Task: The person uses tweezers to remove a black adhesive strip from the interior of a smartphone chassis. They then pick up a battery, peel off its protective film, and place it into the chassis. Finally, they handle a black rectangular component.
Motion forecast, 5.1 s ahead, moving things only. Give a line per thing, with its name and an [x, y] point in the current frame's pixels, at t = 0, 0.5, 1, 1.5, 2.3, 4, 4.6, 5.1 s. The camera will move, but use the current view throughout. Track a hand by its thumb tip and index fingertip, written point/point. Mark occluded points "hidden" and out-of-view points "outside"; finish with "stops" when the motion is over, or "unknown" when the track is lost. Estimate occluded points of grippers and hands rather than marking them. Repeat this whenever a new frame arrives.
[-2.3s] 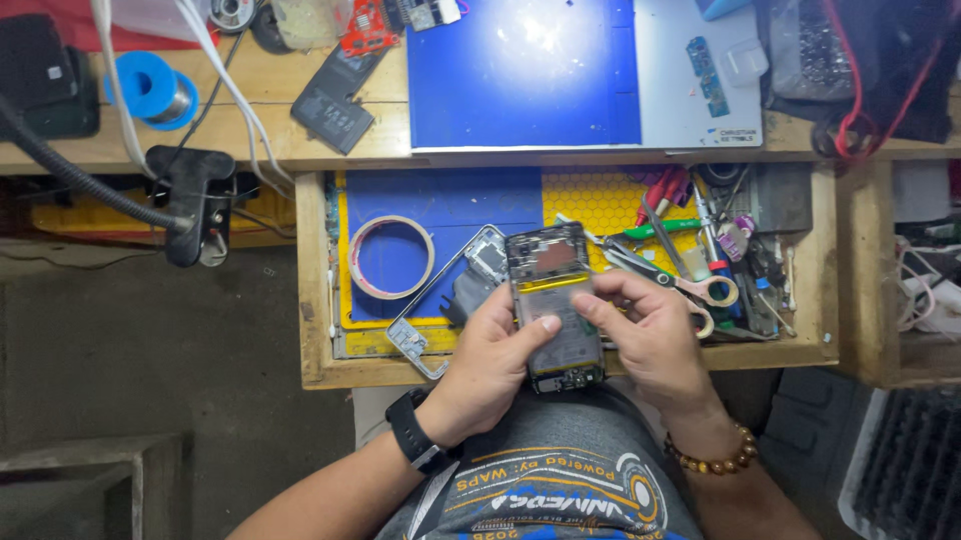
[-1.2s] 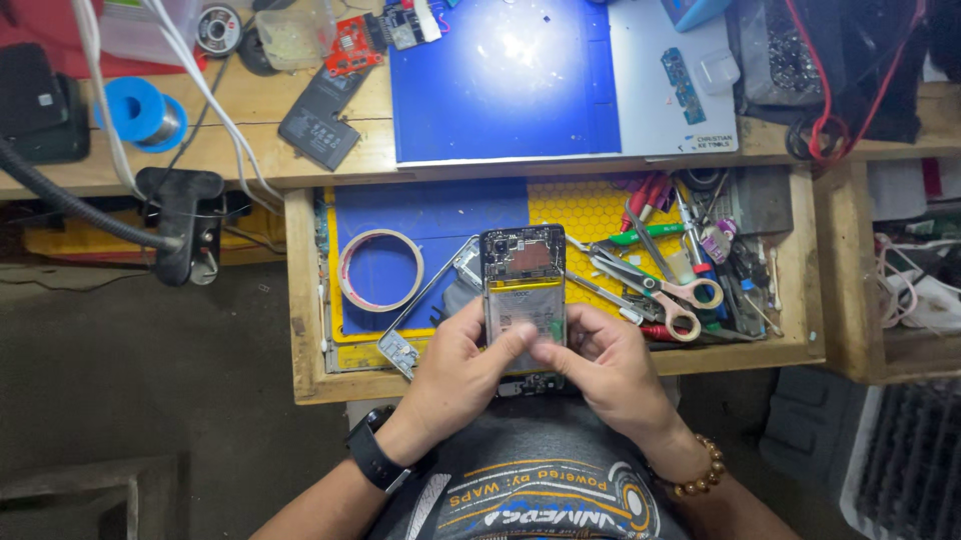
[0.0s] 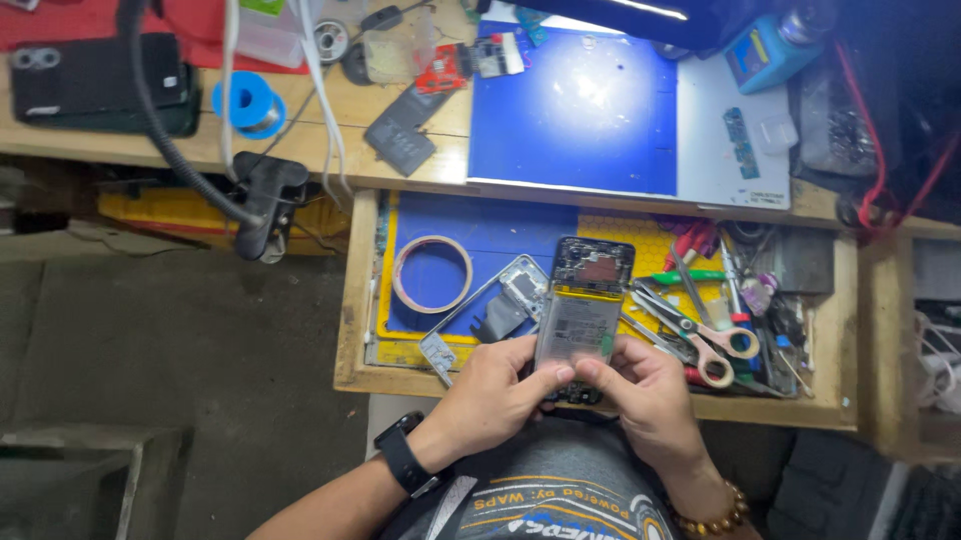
open smartphone chassis with silver battery: [583, 321] [595, 310] [587, 311] [580, 310] [628, 192] [666, 173] stops
black phone back cover with two camera rings: [96, 77] [96, 77] [96, 77] [96, 77] [96, 77] hidden outside [303, 324]
left hand: [571, 369]/[571, 370] [567, 365]/[568, 356] [564, 356]/[551, 360] [562, 350]/[553, 349] [465, 343]/[475, 320] [94, 130]/[66, 133] [31, 140]/outside [277, 355]/[261, 248]
right hand: [590, 368]/[580, 352] [597, 365]/[592, 352] [594, 371]/[590, 348] [591, 364]/[581, 344] [645, 237]/[637, 218] [723, 317]/[749, 297] [700, 322]/[724, 301] [652, 371]/[652, 341]

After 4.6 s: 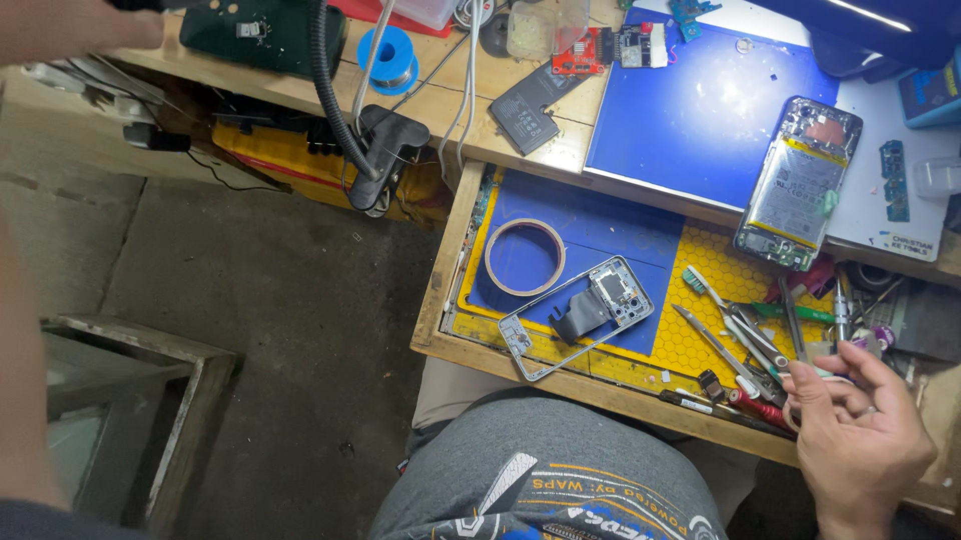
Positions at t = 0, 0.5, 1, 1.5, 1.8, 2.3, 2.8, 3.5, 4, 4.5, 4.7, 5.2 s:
black phone back cover with two camera rings: [143, 4] [444, 294] [672, 368] [667, 355] [665, 353] [662, 350] [663, 362] [662, 398] [670, 403] [665, 399] [666, 400] [673, 403]
left hand: [175, 57]/[136, 8] [382, 312]/[391, 204] [625, 405]/[647, 305] [580, 332]/[591, 305] [584, 328]/[593, 302] [584, 331]/[591, 299] [605, 342]/[611, 294] [676, 368]/[668, 357] [686, 370]/[667, 362] [681, 353]/[664, 348] [678, 354]/[659, 351] [665, 352]/[689, 344]
right hand: [804, 368]/[838, 352] [744, 409]/[749, 377] [722, 397]/[697, 388] [743, 391]/[714, 380] [752, 386]/[718, 371] [701, 394]/[691, 376] [701, 402]/[681, 384] [677, 418]/[658, 407] [677, 417]/[656, 400] [687, 410]/[660, 404] [685, 411]/[659, 404] [701, 404]/[675, 398]

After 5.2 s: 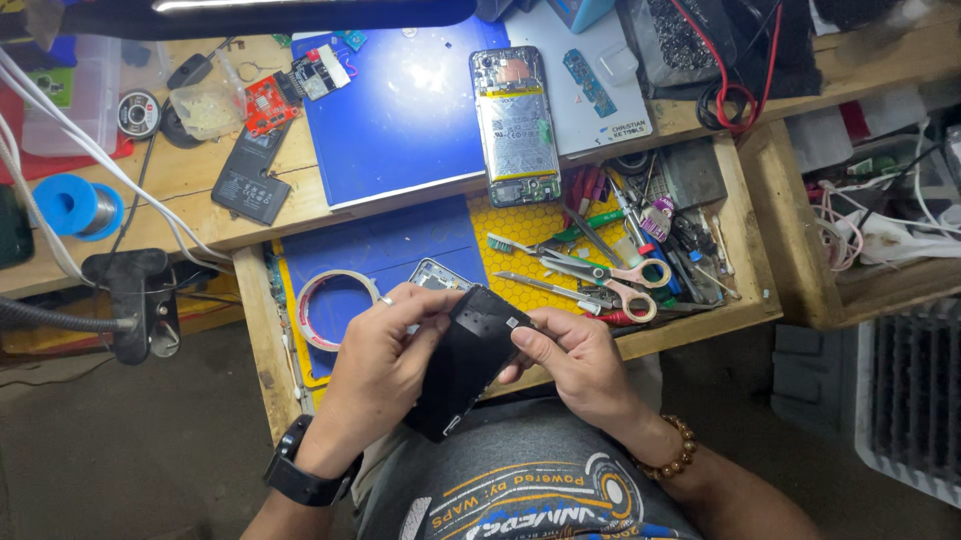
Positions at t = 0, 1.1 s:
left hand: [444, 320]/[461, 300] [459, 309]/[448, 315]

